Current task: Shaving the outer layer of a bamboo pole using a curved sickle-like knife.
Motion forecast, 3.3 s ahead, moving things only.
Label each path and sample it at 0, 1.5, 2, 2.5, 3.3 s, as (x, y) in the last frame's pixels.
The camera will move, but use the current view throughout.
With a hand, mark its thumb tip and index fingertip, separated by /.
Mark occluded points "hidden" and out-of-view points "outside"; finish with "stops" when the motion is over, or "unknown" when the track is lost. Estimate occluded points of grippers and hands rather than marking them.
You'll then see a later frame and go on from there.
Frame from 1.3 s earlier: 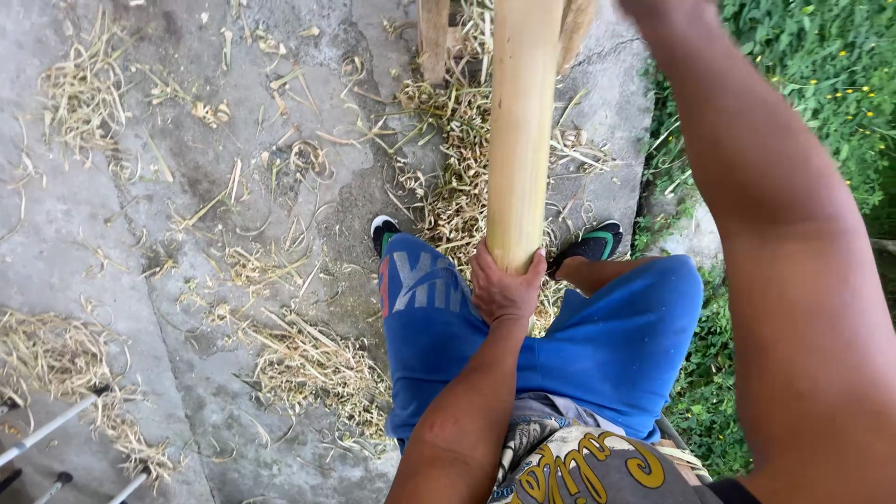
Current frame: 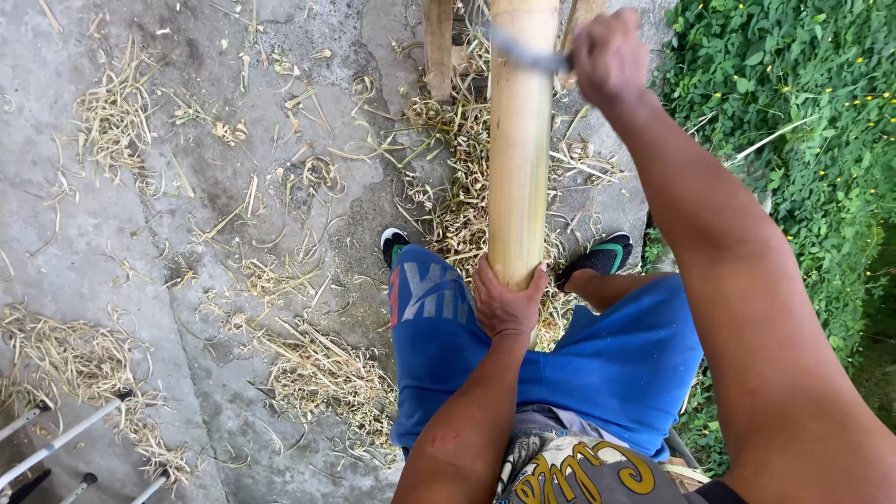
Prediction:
curved sickle-like knife: (532, 59) (644, 12) (587, 4) (560, 43) (517, 103)
right hand: (592, 19)/(593, 44) (606, 22)/(617, 16) outside outside (549, 132)/(562, 118)

